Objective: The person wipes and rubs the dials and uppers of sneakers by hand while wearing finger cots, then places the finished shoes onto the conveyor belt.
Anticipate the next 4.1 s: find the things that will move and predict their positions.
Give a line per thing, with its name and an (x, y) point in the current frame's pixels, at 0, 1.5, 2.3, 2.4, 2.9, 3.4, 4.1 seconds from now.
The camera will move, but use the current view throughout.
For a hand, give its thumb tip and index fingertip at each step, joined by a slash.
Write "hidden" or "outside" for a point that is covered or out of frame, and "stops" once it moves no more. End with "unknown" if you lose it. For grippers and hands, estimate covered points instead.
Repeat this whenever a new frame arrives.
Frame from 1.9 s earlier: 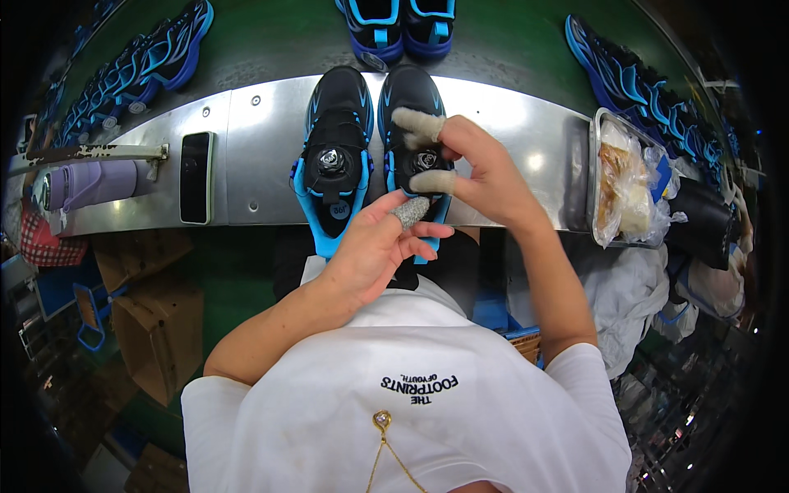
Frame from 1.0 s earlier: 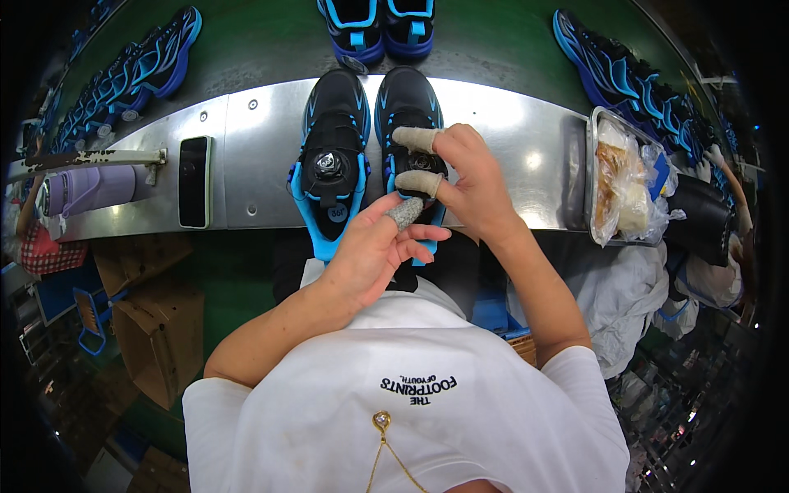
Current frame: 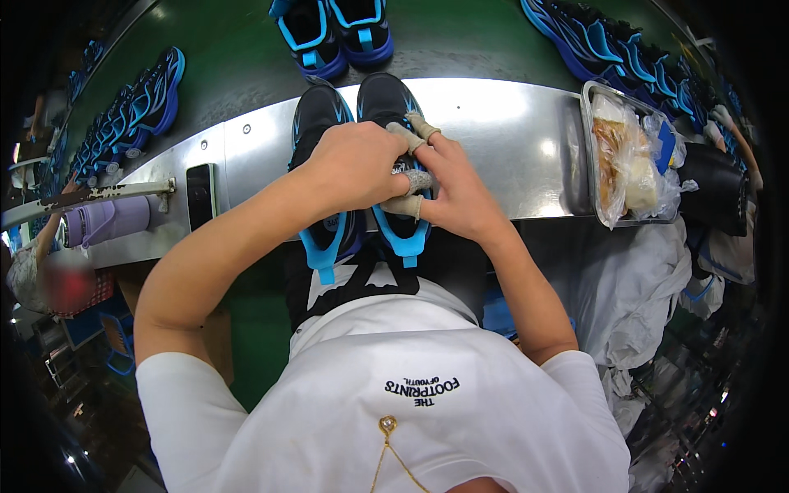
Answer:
black and blue sneaker (left foot): (323, 173) (320, 180) (314, 178) (311, 180) (309, 180) (301, 184) (276, 188)
black and blue sneaker (right foot): (394, 163) (387, 168) (386, 166) (387, 167) (386, 165) (382, 167) (366, 166)
left hand: (397, 184)/(386, 166) (330, 194)/(329, 162) (321, 195)/(329, 160) (321, 198)/(327, 163) (325, 191)/(322, 154) (324, 200)/(328, 165) (283, 201)/(294, 183)
right hand: (395, 209)/(397, 135) (409, 162)/(398, 139) (412, 149)/(400, 130) (410, 151)/(398, 132) (408, 152)/(396, 135) (407, 151)/(394, 134) (334, 185)/(301, 163)

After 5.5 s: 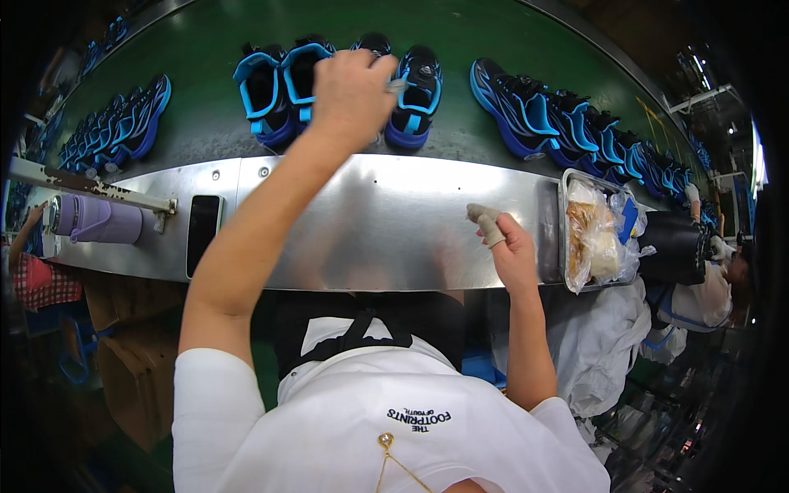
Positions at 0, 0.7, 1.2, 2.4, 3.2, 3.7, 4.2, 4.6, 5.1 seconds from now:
black and blue sneaker (left foot): (369, 80) (319, 89) stops
black and blue sneaker (right foot): (414, 96) (364, 98) stops
black and blue sneaker (left foot): (264, 96) (296, 234) (291, 249) (296, 246) (306, 254) (305, 249) (305, 243) (313, 234) (321, 244)
black and blue sneaker (right foot): (304, 76) (362, 234) (359, 245) (360, 244) (361, 247) (361, 243) (367, 239) (391, 231) (391, 242)
left hand: (390, 93)/(382, 73) (336, 308)/(343, 284) (290, 244)/(289, 206) (306, 271)/(307, 220) (303, 277)/(319, 269) (318, 284)/(325, 272) (298, 284)/(315, 249) (325, 288)/(315, 246) (326, 264)/(325, 254)
right hand: (482, 219)/(473, 209) (404, 247)/(396, 198) (391, 246)/(369, 210) (383, 258)/(361, 217) (401, 262)/(368, 232) (385, 261)/(361, 239) (360, 268)/(345, 243) (332, 292)/(348, 233) (372, 265)/(368, 252)

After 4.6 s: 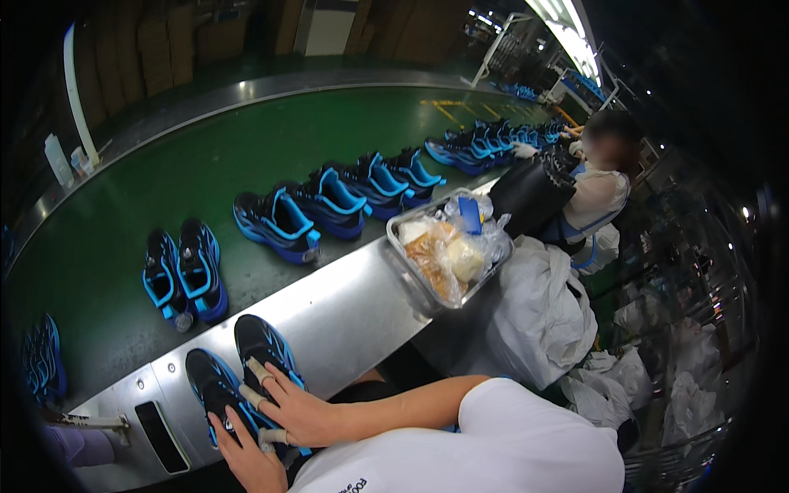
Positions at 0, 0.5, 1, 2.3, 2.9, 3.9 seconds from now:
black and blue sneaker (left foot): (222, 401) (233, 404) (238, 410) stops
left hand: (259, 435)/(231, 409) (247, 417)/(243, 410) (255, 416)/(248, 402) (302, 412)/(308, 394) (248, 428)/(249, 402) (303, 400)/(310, 389)
right hand: (265, 434)/(246, 387) (280, 400)/(270, 393) (283, 396)/(265, 376) (289, 397)/(259, 378) (289, 395)/(261, 374) (291, 391)/(263, 372)

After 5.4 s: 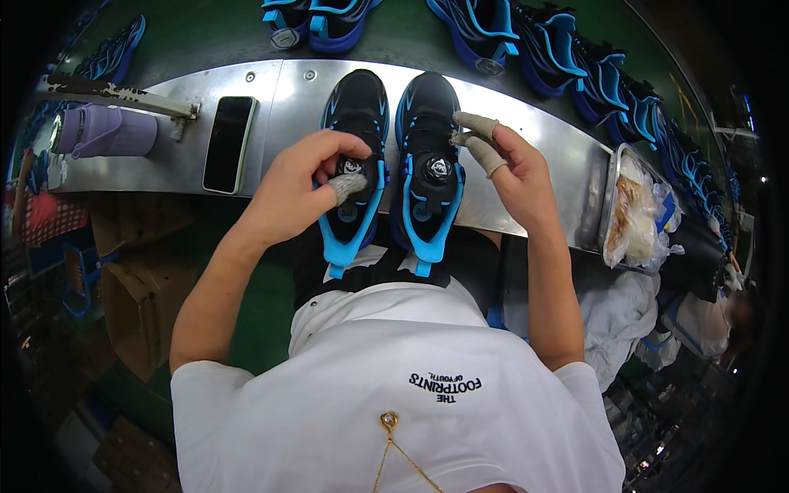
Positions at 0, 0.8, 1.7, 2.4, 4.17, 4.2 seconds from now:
left hand: (350, 192)/(359, 158) (355, 192)/(367, 154) (345, 191)/(362, 170) (329, 206)/(349, 196) (368, 260)/(391, 229) (376, 258)/(399, 228)
right hand: (473, 147)/(462, 123) (469, 144)/(456, 123) (441, 146)/(426, 123) (358, 187)/(325, 154) (449, 158)/(431, 118) (443, 168)/(425, 129)

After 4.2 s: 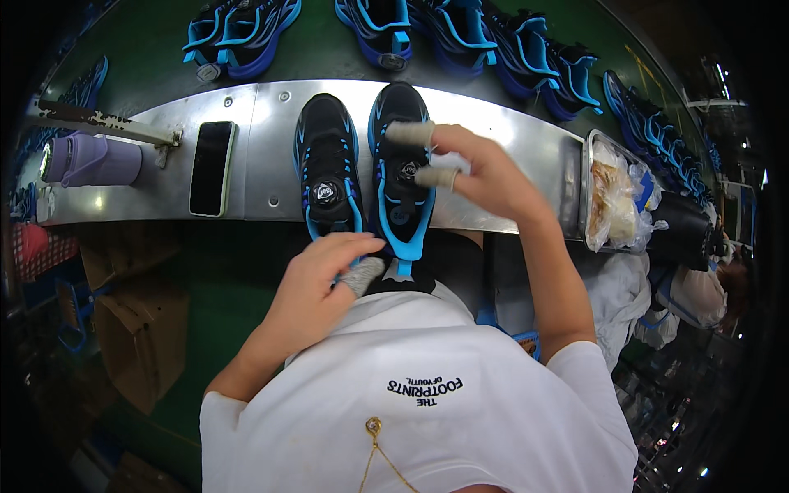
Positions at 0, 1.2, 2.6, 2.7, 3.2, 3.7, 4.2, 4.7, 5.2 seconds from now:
black and blue sneaker (left foot): (327, 185) (327, 185) (327, 185) (327, 185) (329, 165) (292, 159) (209, 36) (257, 9) (257, 9)
black and blue sneaker (right foot): (402, 171) (402, 171) (414, 173) (411, 171) (406, 162) (362, 158) (268, 36) (310, 7) (310, 7)
black and blue sneaker (left foot): (377, 28) (377, 28) (377, 28) (377, 28) (377, 28) (311, 7) (384, 46) (362, 140) (365, 149)
black and blue sneaker (right foot): (451, 35) (451, 35) (451, 35) (451, 35) (451, 35) (365, 4) (448, 47) (435, 134) (439, 156)
left hand: (361, 264)/(381, 234) (387, 225)/(405, 219) (395, 260)/(403, 240) (389, 270)/(407, 244) (391, 253)/(392, 228) (345, 257)/(353, 229) (293, 125)/(271, 103) (294, 114)/(322, 84) (351, 165)/(374, 133)
right hand: (416, 172)/(396, 136) (433, 172)/(431, 125) (407, 194)/(391, 158) (401, 192)/(390, 166) (419, 84)/(416, 52) (335, 49)/(322, 16) (433, 89)/(433, 72) (399, 243)/(394, 208) (445, 150)/(435, 110)

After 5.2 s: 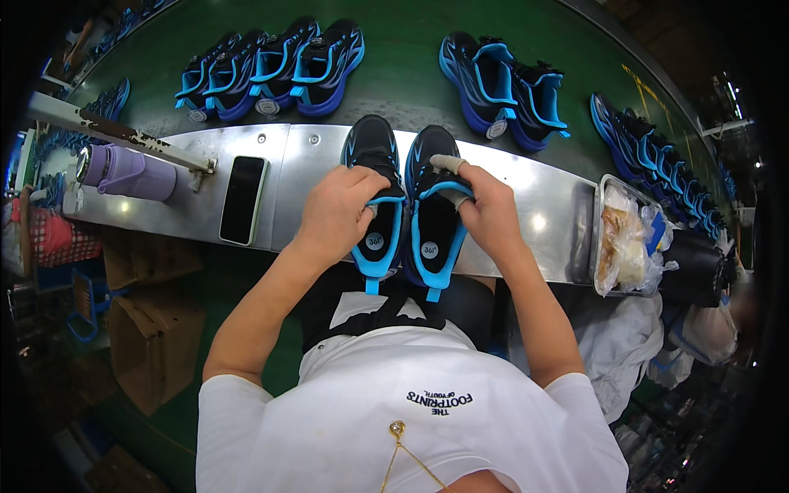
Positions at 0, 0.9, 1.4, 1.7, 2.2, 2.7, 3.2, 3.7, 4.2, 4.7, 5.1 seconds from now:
black and blue sneaker (right foot): (435, 207) (433, 203) (443, 207) (447, 211) (450, 214) (450, 217) (451, 213) (456, 208) (456, 205) stops
left hand: (363, 210)/(384, 182) (364, 220)/(391, 198) (377, 228)/(399, 203) (374, 215)/(389, 193) (385, 220)/(399, 199) (377, 214)/(391, 182) (427, 274)/(442, 255) (435, 244)/(450, 238) (436, 244)/(451, 242) stops
right hand: (449, 199)/(440, 162) (460, 231)/(441, 192) (435, 239)/(429, 222) (447, 226)/(436, 194) (445, 224)/(436, 197) (446, 226)/(438, 184) (444, 220)/(434, 179) (448, 219)/(435, 187) (446, 219)/(434, 181) (441, 229)/(426, 186) (442, 230)/(428, 188)

